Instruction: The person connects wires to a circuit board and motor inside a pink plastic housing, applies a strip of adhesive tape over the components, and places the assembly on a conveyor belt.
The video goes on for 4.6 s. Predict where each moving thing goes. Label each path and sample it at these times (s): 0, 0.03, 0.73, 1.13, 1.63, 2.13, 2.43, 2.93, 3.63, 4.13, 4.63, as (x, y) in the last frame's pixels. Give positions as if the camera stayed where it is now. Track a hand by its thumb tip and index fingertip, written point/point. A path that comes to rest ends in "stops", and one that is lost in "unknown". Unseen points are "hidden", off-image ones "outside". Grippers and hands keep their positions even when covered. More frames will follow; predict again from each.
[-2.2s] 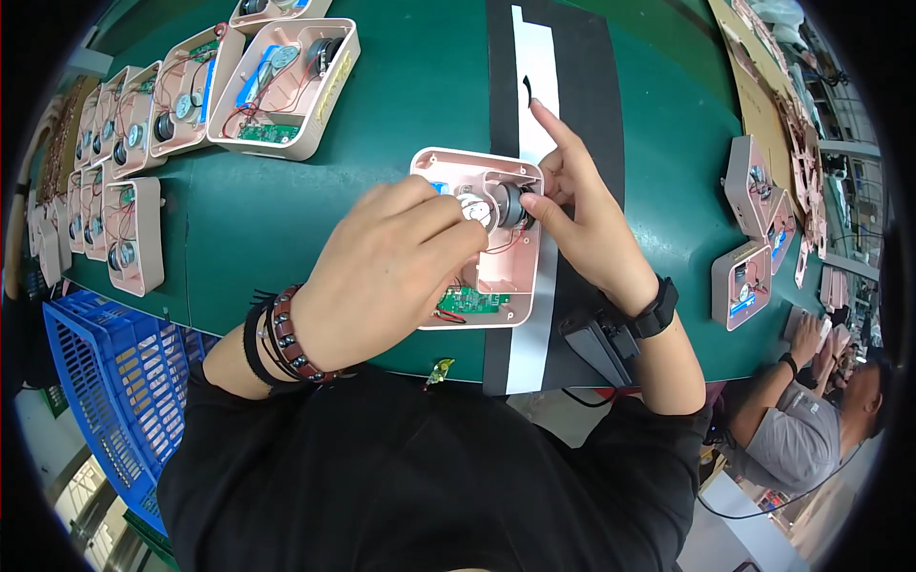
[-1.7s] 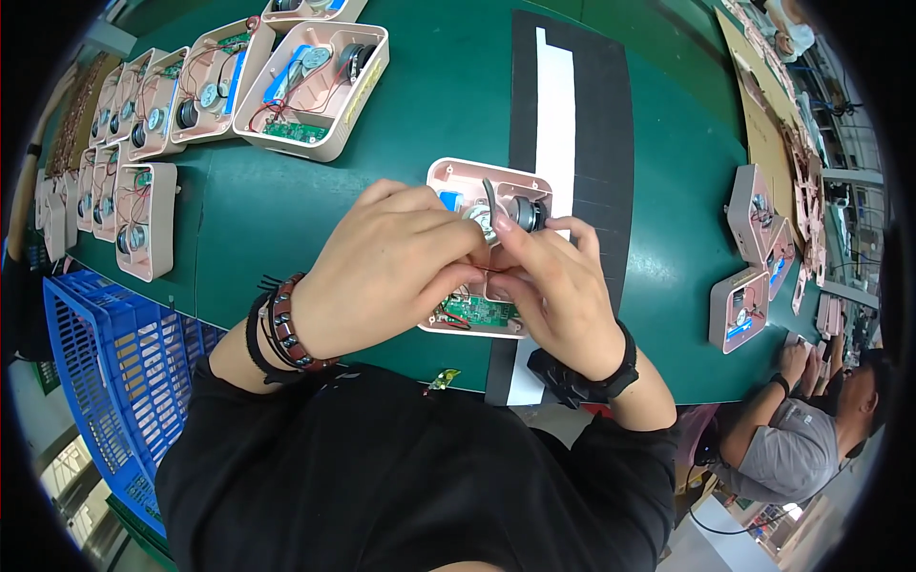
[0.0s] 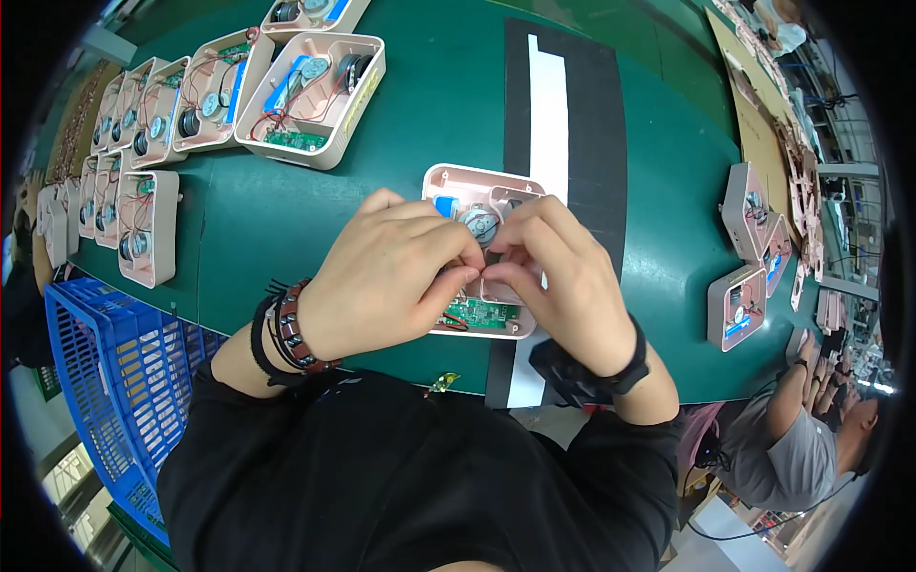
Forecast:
short black adhesive tape strip: (491, 257) (492, 252) (491, 264) (496, 272) (500, 271) (500, 271) (497, 273) (493, 276) (488, 279) (482, 292) (479, 289)
left hand: (463, 270)/(456, 265) (462, 268)/(456, 262) (477, 277)/(469, 268) (478, 283)/(474, 272) (478, 283)/(473, 274) (479, 280)/(465, 272) (484, 281)/(464, 272) (485, 270)/(461, 270) (470, 287)/(468, 274) (457, 293)/(452, 290) (457, 294)/(446, 291)
right hand: (496, 269)/(503, 249) (497, 263)/(504, 244) (504, 285)/(509, 280) (510, 296)/(505, 289) (502, 275)/(505, 255) (497, 280)/(502, 262) (492, 278)/(499, 275) (493, 270)/(508, 269) (500, 276)/(503, 278) (481, 295)/(495, 290) (485, 294)/(491, 292)

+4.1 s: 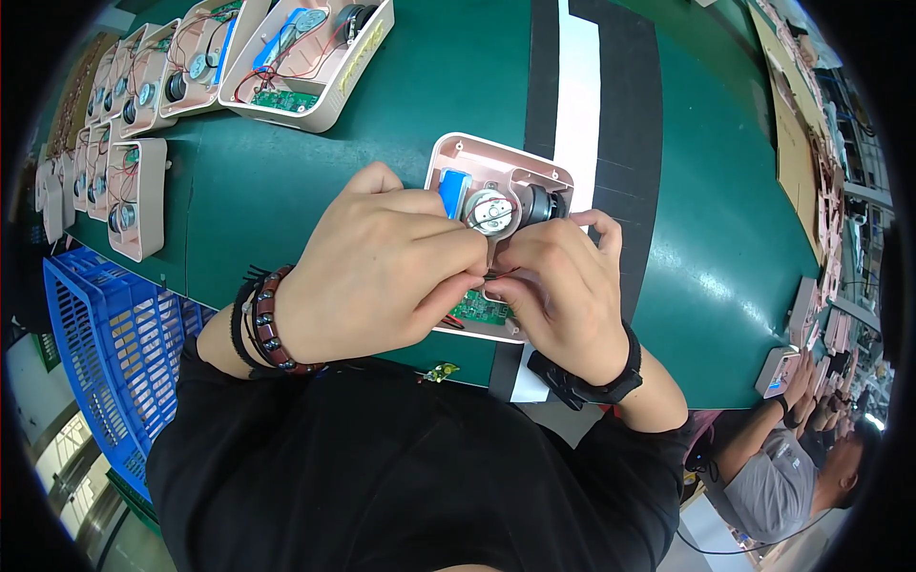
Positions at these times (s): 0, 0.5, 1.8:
pink plastic housing with electronics: (495, 239) (494, 239) (733, 228)
left hand: (463, 275)/(457, 273) (463, 276)/(451, 273) (697, 127)/(726, 86)
right hand: (490, 278)/(506, 275) (495, 277)/(501, 277) (714, 287)/(724, 279)

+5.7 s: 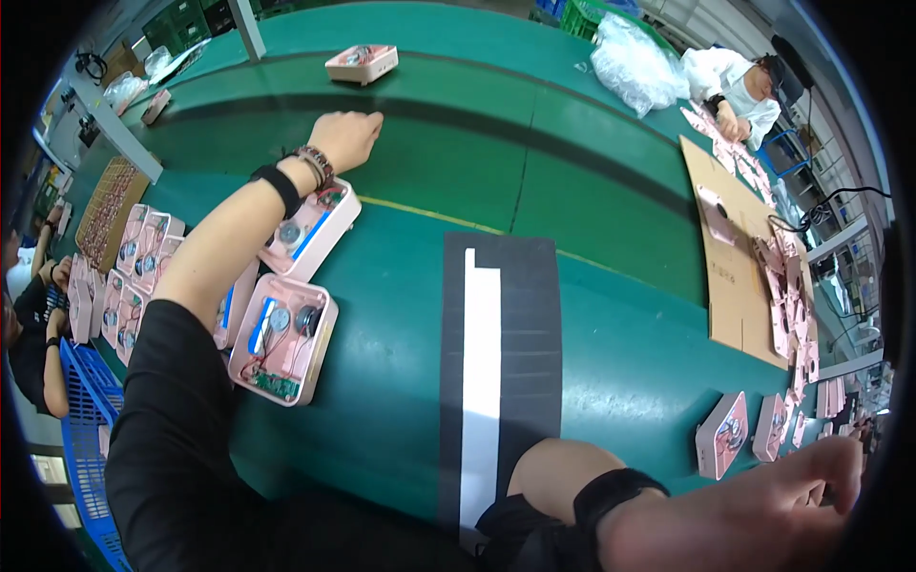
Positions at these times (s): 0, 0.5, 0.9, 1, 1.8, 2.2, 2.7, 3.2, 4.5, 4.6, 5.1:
pink plastic housing with electronics: (362, 63) (385, 63) (412, 63) (424, 65) (414, 492) (404, 486) (405, 485) (397, 484) (386, 496) stops
short black adhesive tape strip: hidden hidden hidden hidden hidden hidden (482, 252) (482, 240) (503, 500) (504, 534) (444, 443)
left hand: (374, 133)/(370, 130) (372, 73)/(368, 58) (409, 72)/(402, 54) (423, 83)/(416, 62) (383, 522)/(383, 515) (374, 538)/(376, 517) (375, 538)/(382, 518) (375, 533)/(383, 514) (382, 514)/(383, 495) (385, 512)/(385, 493) (399, 514)/(400, 505)

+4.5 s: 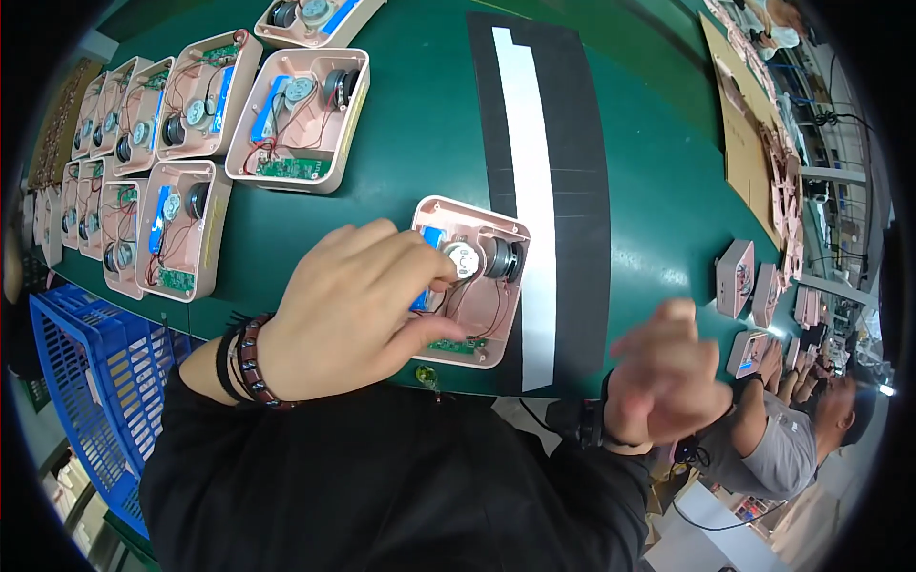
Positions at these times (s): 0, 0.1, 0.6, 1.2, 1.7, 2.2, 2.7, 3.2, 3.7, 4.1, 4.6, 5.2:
short black adhesive tape strip: (622, 259) (634, 300) (513, 214) (483, 321) (463, 302) (462, 307) (470, 308) (474, 321) (471, 316) (472, 319) (465, 319) (457, 318)
left hand: (437, 326)/(443, 293) (437, 325)/(441, 293) (451, 327)/(458, 310) (430, 319)/(434, 311) (434, 313)/(426, 306) (436, 312)/(429, 308) (441, 315)/(435, 311) (451, 330)/(453, 319) (451, 320)/(445, 318) (451, 310)/(443, 315) (448, 318)/(443, 319) (438, 319)/(438, 318)
right hand: (542, 411)/(591, 378) (517, 376)/(567, 325) (473, 319)/(489, 240) (482, 328)/(489, 301) (467, 313)/(477, 275) (462, 312)/(473, 268) (482, 313)/(483, 306) (477, 338)/(480, 336) (476, 322)/(488, 309) (474, 322)/(479, 305) (467, 316)/(476, 310) (470, 327)/(474, 323)

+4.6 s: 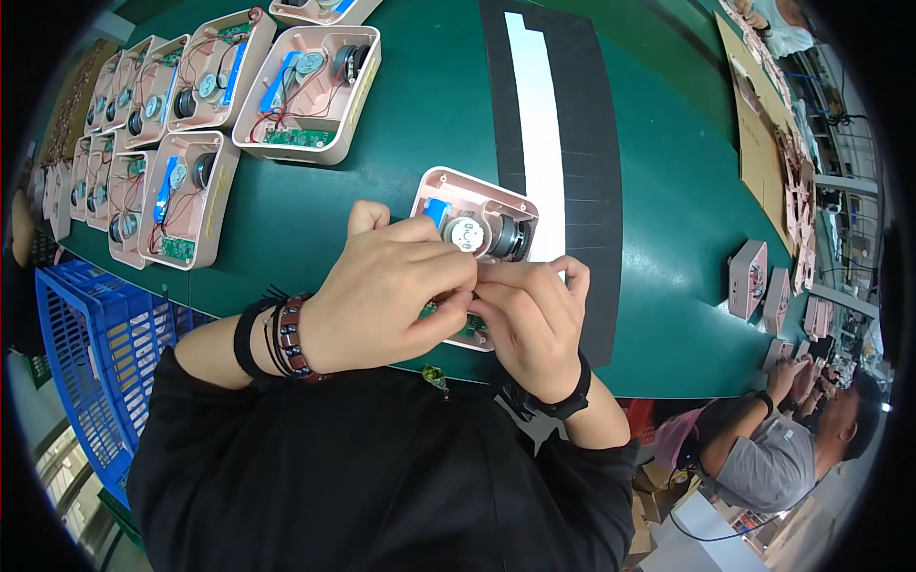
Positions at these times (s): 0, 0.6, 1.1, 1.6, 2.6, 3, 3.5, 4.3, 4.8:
pink plastic housing with electronics: (469, 259) (467, 260) (466, 260) (465, 261) (473, 263) (469, 254) (529, 225) (671, 223) (721, 225)
left hand: (452, 297)/(447, 297) (441, 297)/(442, 296) (437, 291)/(436, 295) (435, 309)/(427, 301) (445, 292)/(443, 290) (441, 279)/(451, 270) (51, 278)/(37, 263) (291, 219)/(285, 217) (322, 258)/(315, 248)
right hand: (472, 298)/(481, 291) (475, 310)/(478, 305) (468, 307)/(472, 294) (469, 303)/(470, 300) (477, 292)/(479, 292) (471, 309)/(490, 297) (515, 297)/(540, 300) outside outside

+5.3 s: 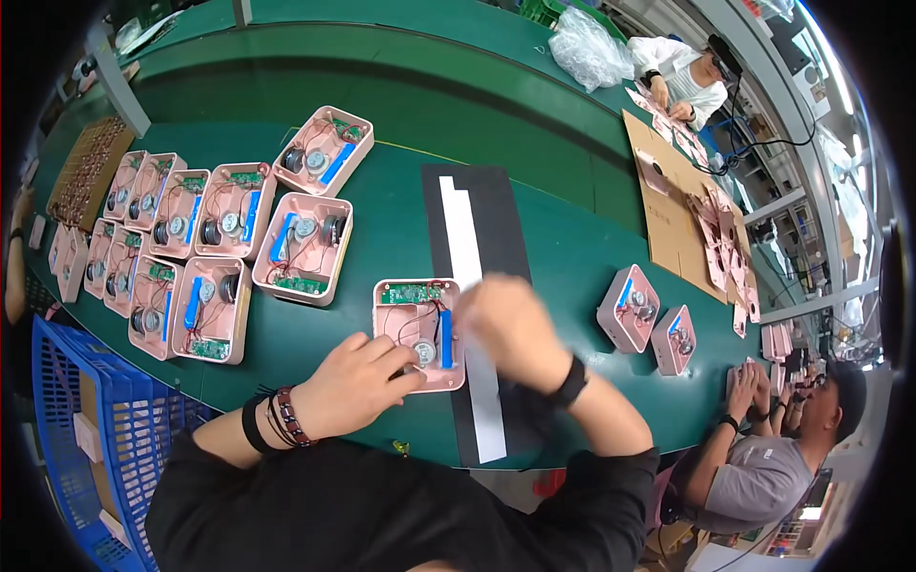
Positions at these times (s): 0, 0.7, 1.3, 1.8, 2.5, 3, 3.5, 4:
pink plastic housing with electronics: (419, 335) (414, 326) (411, 322) (394, 318) (393, 332) (397, 315) (385, 311) (398, 311)
short black adhesive tape strip: hidden (511, 205) (530, 198) (498, 218) (420, 266) (411, 281) (434, 255) (421, 264)
left hand: (399, 395)/(412, 376) (390, 402)/(400, 396) (391, 400)/(410, 392) (407, 421)/(410, 412) (398, 363)/(397, 347) (396, 335)/(391, 325) (394, 313)/(391, 300) (403, 328)/(398, 317)
right hand: (466, 323)/(459, 300) (508, 212)/(509, 202) (528, 196)/(532, 195) (436, 417)/(420, 408) (437, 329)/(421, 283) (424, 333)/(411, 284) (431, 327)/(427, 267) (434, 325)/(424, 270)

